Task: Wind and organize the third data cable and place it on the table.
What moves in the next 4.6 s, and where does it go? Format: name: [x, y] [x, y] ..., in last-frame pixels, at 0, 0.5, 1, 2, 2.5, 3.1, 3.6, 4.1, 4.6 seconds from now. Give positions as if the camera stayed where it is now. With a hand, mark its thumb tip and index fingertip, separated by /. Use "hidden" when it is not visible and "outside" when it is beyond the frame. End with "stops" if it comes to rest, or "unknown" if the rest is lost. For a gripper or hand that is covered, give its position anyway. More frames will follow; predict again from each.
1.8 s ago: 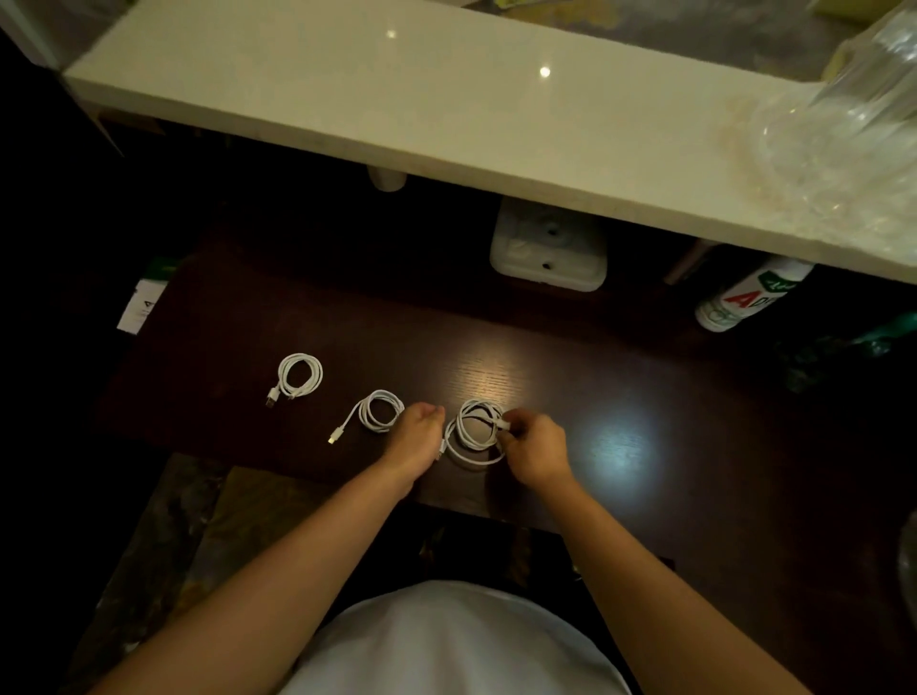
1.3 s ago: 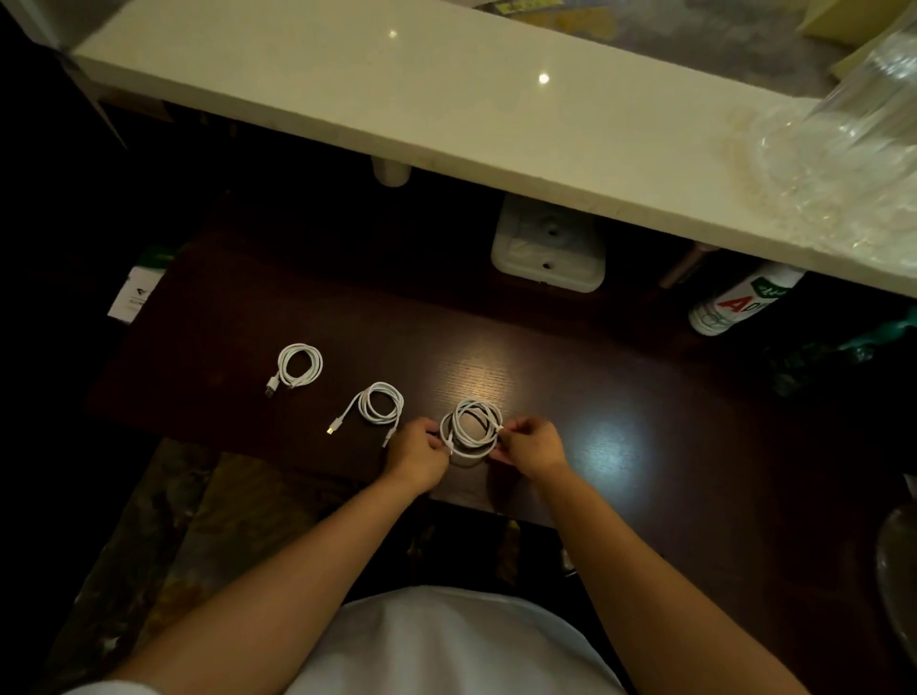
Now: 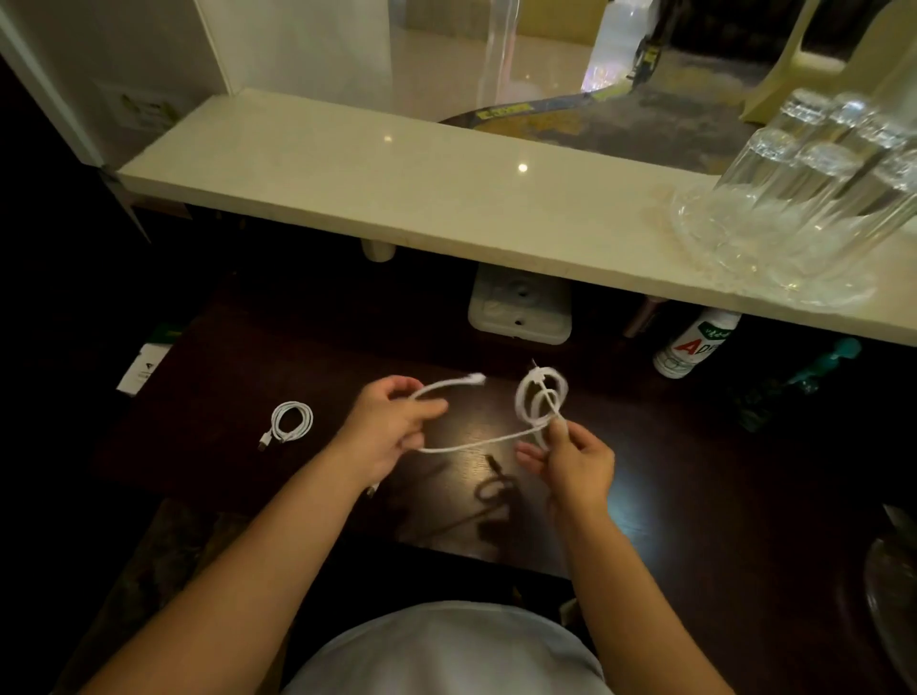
white data cable: [533, 408] [505, 452] [504, 433] [375, 540] outside outside outside [543, 578] [572, 383]
left hand: [442, 405]/[424, 389] [280, 300]/[294, 318] [520, 274]/[555, 274] [429, 534]/[460, 525] outside outside outside [542, 424]/[517, 477] [597, 292]/[635, 315]
right hand: [555, 420]/[538, 424] [746, 478]/[734, 473] [539, 428]/[531, 377] [715, 327]/[666, 314] outside outside [680, 649]/[647, 677] [538, 422]/[542, 325] [557, 401]/[573, 427]

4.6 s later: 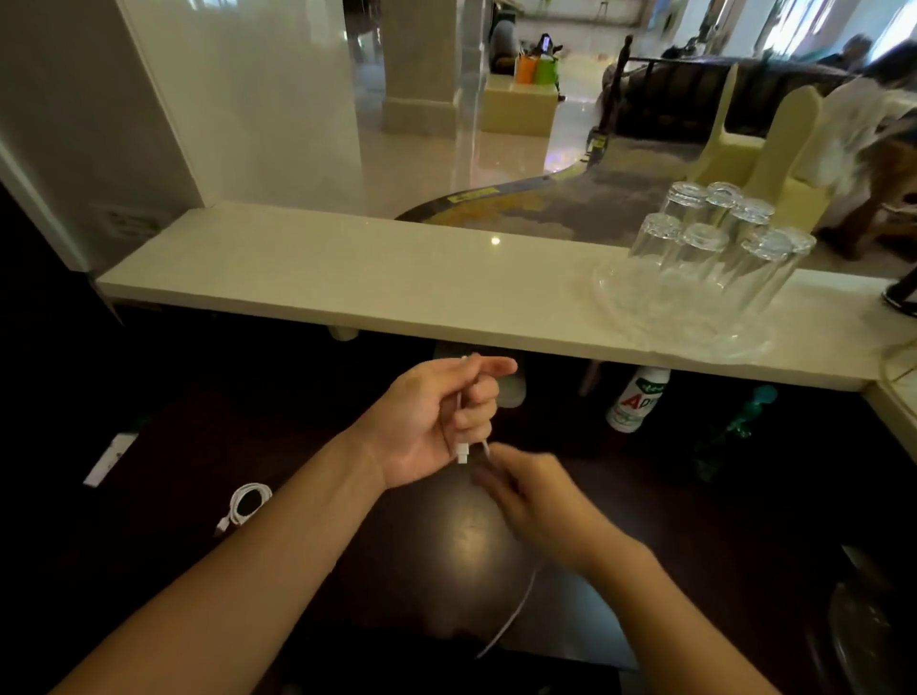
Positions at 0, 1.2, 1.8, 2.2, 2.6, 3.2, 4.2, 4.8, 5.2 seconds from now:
white data cable: [480, 447] [478, 417] [522, 482] [477, 444] [521, 494] [490, 438] [489, 463] [519, 532] [508, 515]
left hand: [489, 366]/[520, 384] [446, 334]/[536, 404] [521, 413]/[576, 471] [440, 357]/[524, 410] [522, 410]/[588, 503] [447, 349]/[553, 410] [468, 375]/[541, 451] [512, 407]/[588, 545] [521, 434]/[511, 521]
right hand: [474, 465]/[491, 488] [504, 444]/[500, 477] [518, 434]/[530, 427] [498, 506]/[484, 533] [528, 481]/[544, 487] [498, 513]/[485, 550] [493, 545]/[526, 578] [532, 483]/[519, 496] [537, 482]/[499, 480]

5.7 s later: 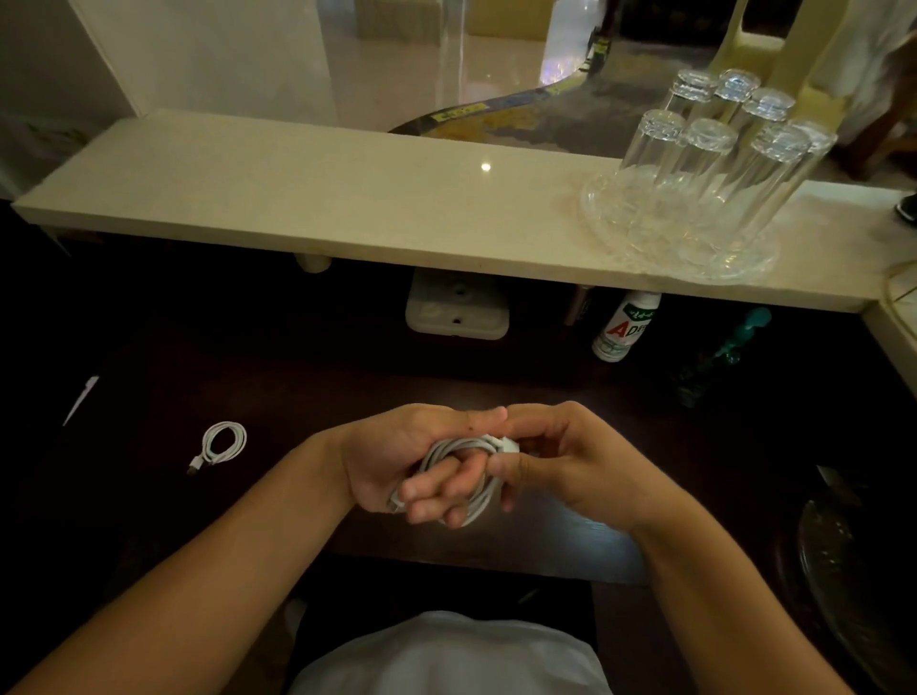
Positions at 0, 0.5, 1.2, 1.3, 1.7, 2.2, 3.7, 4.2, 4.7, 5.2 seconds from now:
white data cable: [461, 480] [458, 471] [466, 457] [463, 458] [467, 470] [466, 469] [476, 470] [455, 528] [429, 498] [409, 472]
left hand: [504, 410]/[460, 488] [471, 403]/[461, 467] [473, 411]/[502, 449] [471, 413]/[499, 443] [481, 417]/[478, 450] [474, 423]/[476, 453] [476, 433]/[484, 449] [466, 487]/[488, 486] [418, 474]/[429, 466] [377, 426]/[389, 443]
right hand: [485, 455]/[465, 444] [465, 452]/[467, 469] [493, 435]/[476, 425] [488, 436]/[478, 423] [488, 447]/[463, 441] [478, 496]/[467, 460] [506, 451]/[494, 431] [465, 496]/[445, 514] [428, 485]/[423, 484] [422, 468]/[426, 459]

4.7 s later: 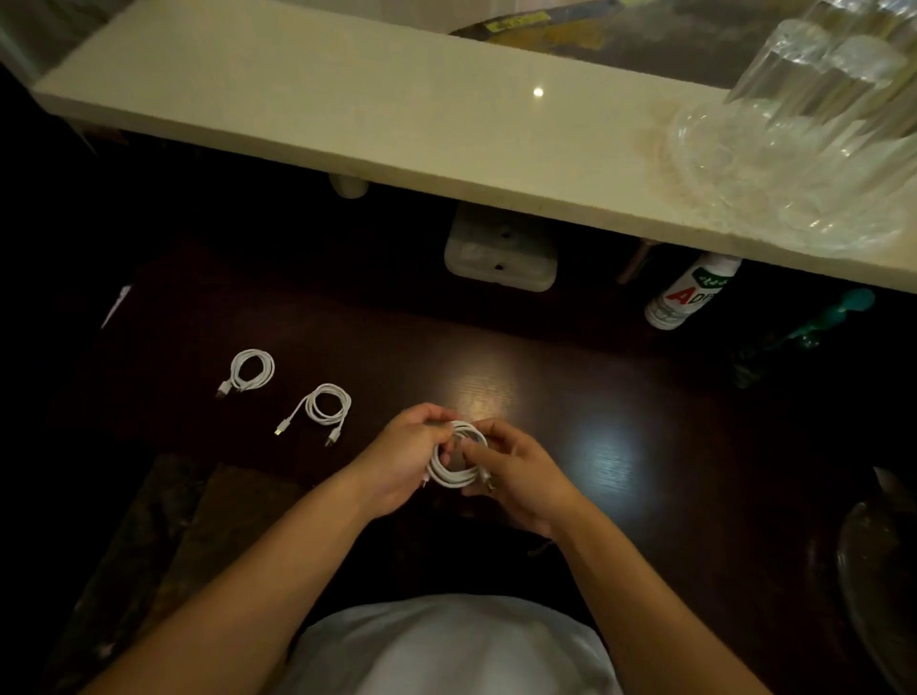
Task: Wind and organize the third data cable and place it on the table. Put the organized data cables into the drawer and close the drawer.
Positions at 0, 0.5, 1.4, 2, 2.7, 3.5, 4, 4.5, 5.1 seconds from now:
white data cable: [457, 454] [436, 421] [436, 420] [436, 420] [436, 420] [436, 420] [424, 413] [327, 395] [323, 393]
dark wooden drawer: hidden hidden [329, 487] [335, 492] [306, 555] [312, 570] stops
left hand: [450, 431]/[462, 423] [408, 374]/[419, 391] [321, 531]/[334, 507] [314, 553]/[323, 549] [265, 687]/[278, 671] [419, 419]/[409, 413] [412, 405]/[408, 400] [314, 387]/[320, 381] [302, 391]/[298, 387]
right hand: [459, 443]/[453, 440] [451, 421]/[455, 412] [348, 546]/[359, 512] [322, 580]/[328, 548] [286, 673]/[293, 667] [450, 412]/[449, 389] [436, 401]/[439, 401] [340, 395]/[343, 399] [327, 404]/[337, 399]

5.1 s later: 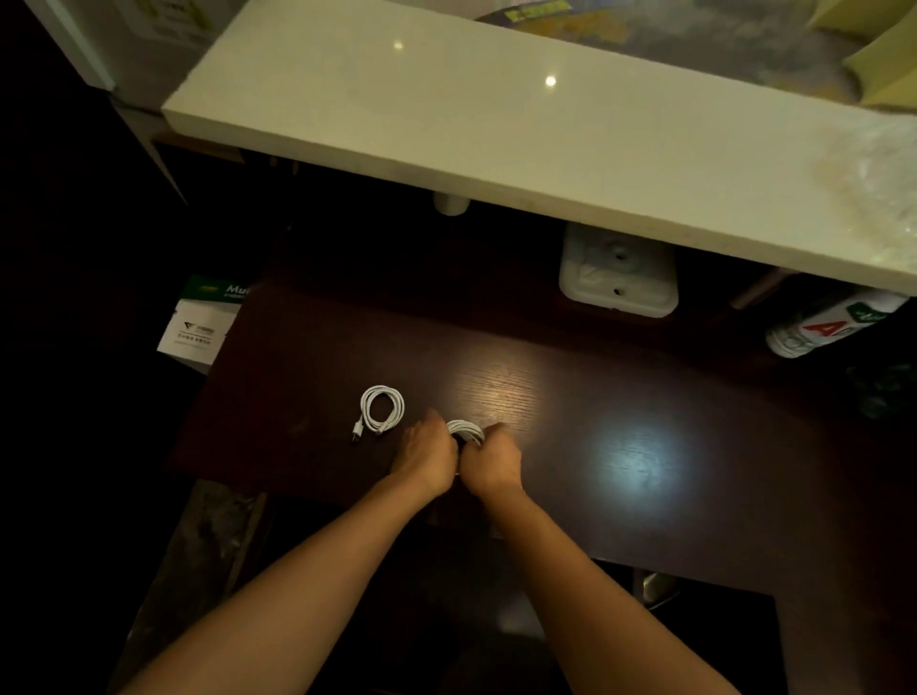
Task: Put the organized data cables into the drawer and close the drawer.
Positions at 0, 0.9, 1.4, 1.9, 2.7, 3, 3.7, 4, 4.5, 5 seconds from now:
white data cable: [463, 434] [376, 405] [350, 442] [356, 540] [494, 633] [472, 561] [457, 566] [473, 630] stops
white data cable: [463, 438] [378, 409] [353, 450] [359, 545] [493, 633] [472, 561] [457, 566] [473, 631] stops
white data cable: [381, 408] [385, 416] [370, 453] [378, 534] [482, 604] [470, 555] [454, 566] [457, 586] stops
left hand: [445, 434]/[434, 427] [367, 410]/[352, 387] [363, 449]/[377, 444] [385, 520]/[402, 503] [479, 569]/[484, 574] [460, 541]/[458, 553] [440, 569]/[438, 564] [432, 595]/[424, 578] outside outside/[394, 673]
right hand: [473, 447]/[475, 440] [393, 408]/[402, 405] [370, 448]/[360, 437] [383, 516]/[381, 508] [472, 606]/[468, 593] [457, 559]/[457, 560] [464, 576]/[474, 566] [503, 617]/[505, 599] outside outside

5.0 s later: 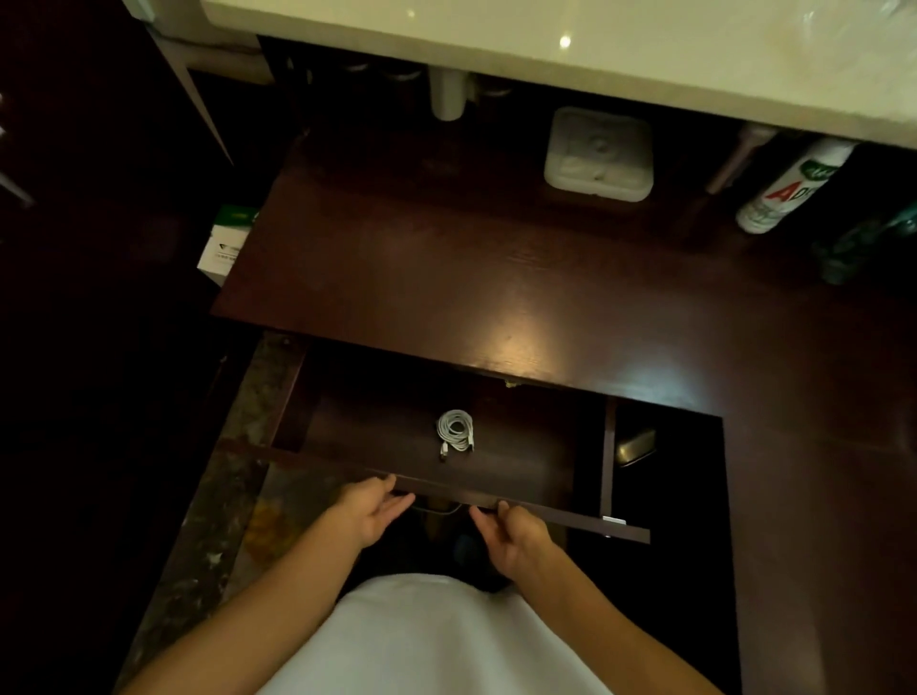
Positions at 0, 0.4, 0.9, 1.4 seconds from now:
dark wooden drawer: [441, 441] [455, 411] [458, 371] [453, 365]
left hand: [398, 481]/[398, 475] [401, 426]/[402, 423] [397, 379]/[401, 371] [402, 370]/[418, 369]
right hand: [497, 507]/[490, 498] [507, 449]/[501, 439] [505, 381]/[504, 366] [511, 378]/[503, 378]

